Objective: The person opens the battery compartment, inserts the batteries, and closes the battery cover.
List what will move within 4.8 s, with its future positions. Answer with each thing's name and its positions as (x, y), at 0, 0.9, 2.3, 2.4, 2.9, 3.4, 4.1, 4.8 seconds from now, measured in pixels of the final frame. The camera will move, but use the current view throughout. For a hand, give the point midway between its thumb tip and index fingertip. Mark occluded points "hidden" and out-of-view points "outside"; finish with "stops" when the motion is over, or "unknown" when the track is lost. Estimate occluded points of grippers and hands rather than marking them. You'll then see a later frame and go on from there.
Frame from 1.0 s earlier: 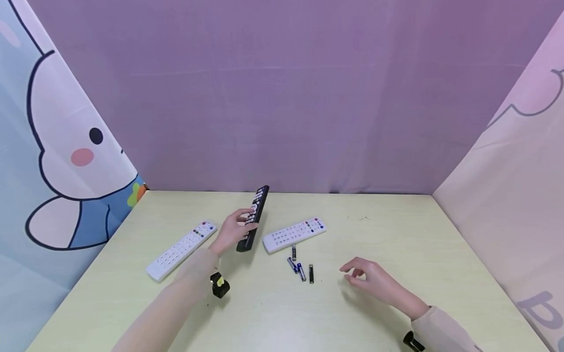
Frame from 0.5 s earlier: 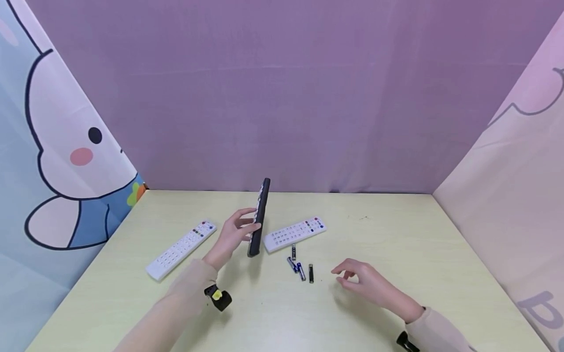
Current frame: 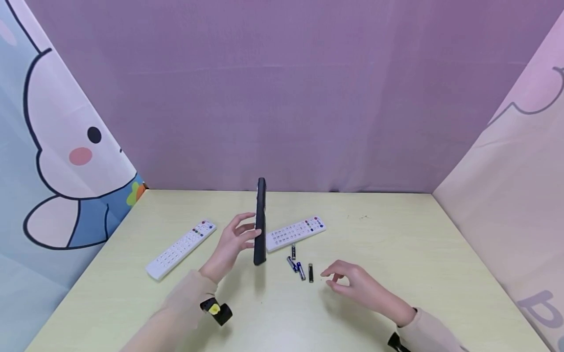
black remote control: (260, 221) (266, 231) (271, 240) (271, 240) (269, 244) (270, 247) (271, 251) (269, 252)
left hand: (256, 222) (260, 235) (266, 245) (266, 244) (251, 232) (242, 228) stops
right hand: (324, 281) (301, 274) (287, 268) (287, 268) (289, 272) (291, 277) (293, 281) (289, 282)

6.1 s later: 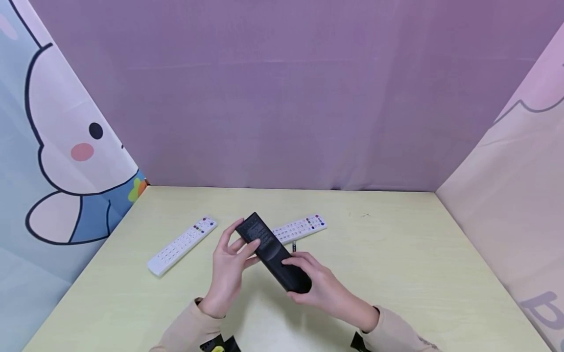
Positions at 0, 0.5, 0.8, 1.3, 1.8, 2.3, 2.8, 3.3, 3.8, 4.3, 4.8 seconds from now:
black remote control: (274, 254) (275, 255) (274, 255) (272, 256) (271, 257) (268, 258) (259, 260) (246, 263) (235, 265) (231, 269) (232, 269)
black battery cover: (293, 273) (294, 273) (294, 272) (297, 270) (297, 270) (297, 264) (315, 256) (331, 258) (342, 261) stops
left hand: (248, 232) (249, 233) (247, 232) (244, 232) (243, 233) (240, 234) (230, 235) (218, 239) (206, 242) (201, 246) (202, 246)
right hand: (284, 278) (285, 279) (284, 277) (287, 270) (288, 269) (291, 263) (310, 252) (324, 254) (334, 259) (336, 261) (336, 263)

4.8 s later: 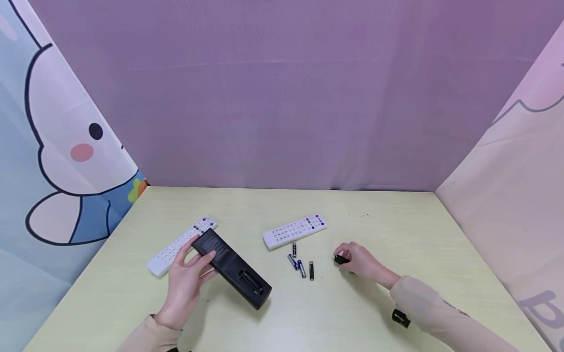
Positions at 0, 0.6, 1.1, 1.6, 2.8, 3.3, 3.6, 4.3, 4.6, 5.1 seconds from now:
right hand: (336, 263) (337, 263) (327, 257) (317, 259) (307, 267) (307, 269) (307, 268) (307, 261) (305, 258) (300, 258)

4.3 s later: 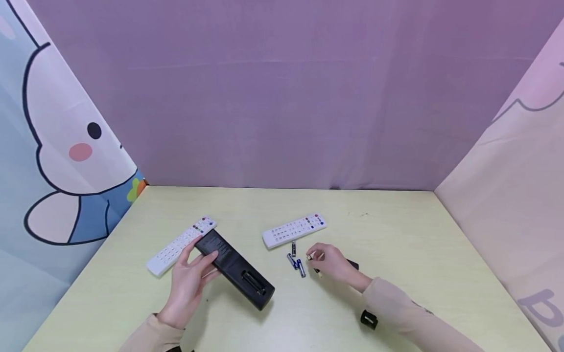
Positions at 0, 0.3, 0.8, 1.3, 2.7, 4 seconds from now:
black remote control: (235, 270) (236, 270) (239, 270) (244, 269) (262, 268) (266, 262)
black and gold battery: (313, 264) (310, 262) (304, 262) (297, 263) (279, 277) (281, 277)
left hand: (204, 247) (207, 246) (211, 246) (214, 246) (233, 243) (236, 238)
right hand: (306, 260) (304, 258) (300, 258) (294, 258) (276, 270) (275, 277)

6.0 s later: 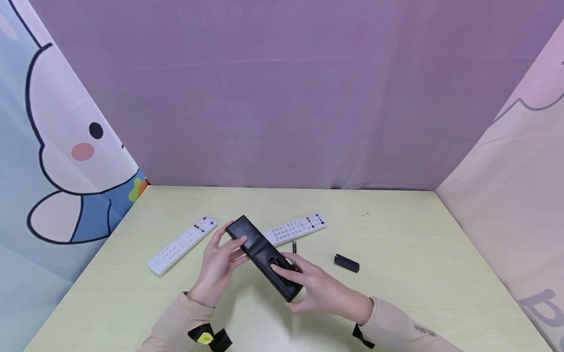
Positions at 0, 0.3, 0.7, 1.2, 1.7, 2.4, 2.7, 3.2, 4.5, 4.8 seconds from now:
black remote control: (265, 258) (263, 258) (258, 257) (251, 258) (245, 260) (239, 263) stops
black and gold battery: (280, 275) (278, 274) (271, 272) (265, 273) (260, 275) (254, 277) stops
left hand: (236, 231) (233, 231) (228, 232) (222, 234) (216, 236) (210, 240) stops
right hand: (278, 287) (276, 286) (279, 279) (289, 263) (296, 258) (299, 261) (299, 263) (297, 265) (301, 263) (301, 261)

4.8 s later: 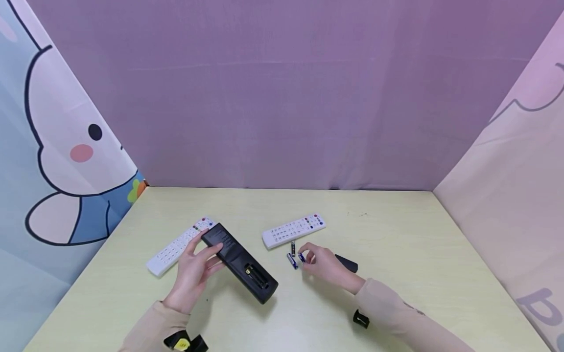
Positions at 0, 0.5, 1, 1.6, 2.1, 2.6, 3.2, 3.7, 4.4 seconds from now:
black remote control: (240, 263) (242, 262) (247, 259) (251, 257) (254, 256) stops
black and gold battery: (256, 278) (257, 276) (261, 274) (266, 272) (269, 271) stops
blue and silver battery: (302, 258) (300, 257) (295, 255) (286, 263) (283, 269) (280, 268) stops
left hand: (211, 240) (212, 239) (217, 236) (221, 233) (225, 232) stops
right hand: (299, 261) (297, 256) (296, 253) (288, 266) (286, 274) (285, 275) (280, 272) stops

